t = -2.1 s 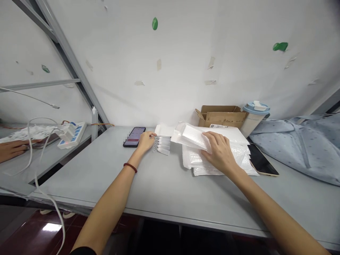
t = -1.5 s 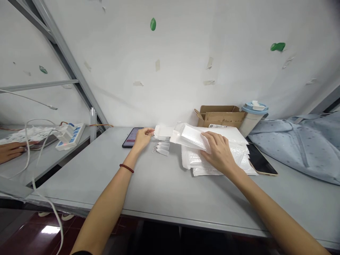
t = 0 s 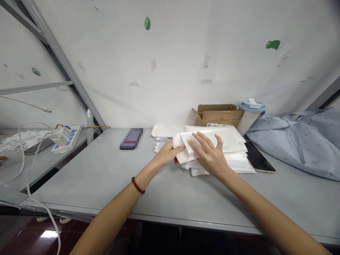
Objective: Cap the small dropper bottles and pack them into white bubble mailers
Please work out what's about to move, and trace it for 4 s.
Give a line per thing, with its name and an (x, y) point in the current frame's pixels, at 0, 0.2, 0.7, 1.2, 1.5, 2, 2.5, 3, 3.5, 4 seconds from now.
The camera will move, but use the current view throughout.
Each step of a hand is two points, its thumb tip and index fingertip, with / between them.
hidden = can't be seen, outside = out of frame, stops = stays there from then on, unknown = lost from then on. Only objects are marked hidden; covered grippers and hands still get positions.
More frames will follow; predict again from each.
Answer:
white bubble mailer: (207, 142) (208, 142) (215, 140) (212, 133) (207, 140) (213, 140) stops
left hand: (187, 146)/(183, 156) (183, 141)/(181, 153) (183, 150)/(188, 142) (185, 144)/(185, 146) (184, 143)/(180, 140) (188, 147)/(189, 141) (156, 132)/(155, 132) (160, 134)/(159, 137) (159, 131)/(156, 126) unknown
right hand: (202, 149)/(189, 143) (204, 148)/(191, 143) (202, 147)/(193, 147) (198, 147)/(198, 139) (190, 151)/(193, 144) (194, 148)/(195, 144) stops

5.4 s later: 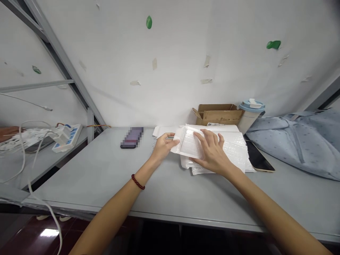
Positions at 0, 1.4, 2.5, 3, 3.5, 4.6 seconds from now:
white bubble mailer: (201, 142) (207, 139) (209, 139) (207, 139) (207, 139) (211, 139)
small translucent dropper bottle: hidden (161, 139) (180, 136) hidden hidden hidden
left hand: (182, 141)/(177, 138) (152, 140)/(158, 139) (177, 138)/(180, 136) (152, 143)/(154, 143) (155, 143)/(155, 145) (183, 146)/(186, 145)
right hand: (191, 156)/(195, 134) (200, 147)/(197, 137) (200, 149)/(196, 137) (199, 148)/(196, 137) (199, 149)/(196, 137) (198, 151)/(192, 142)

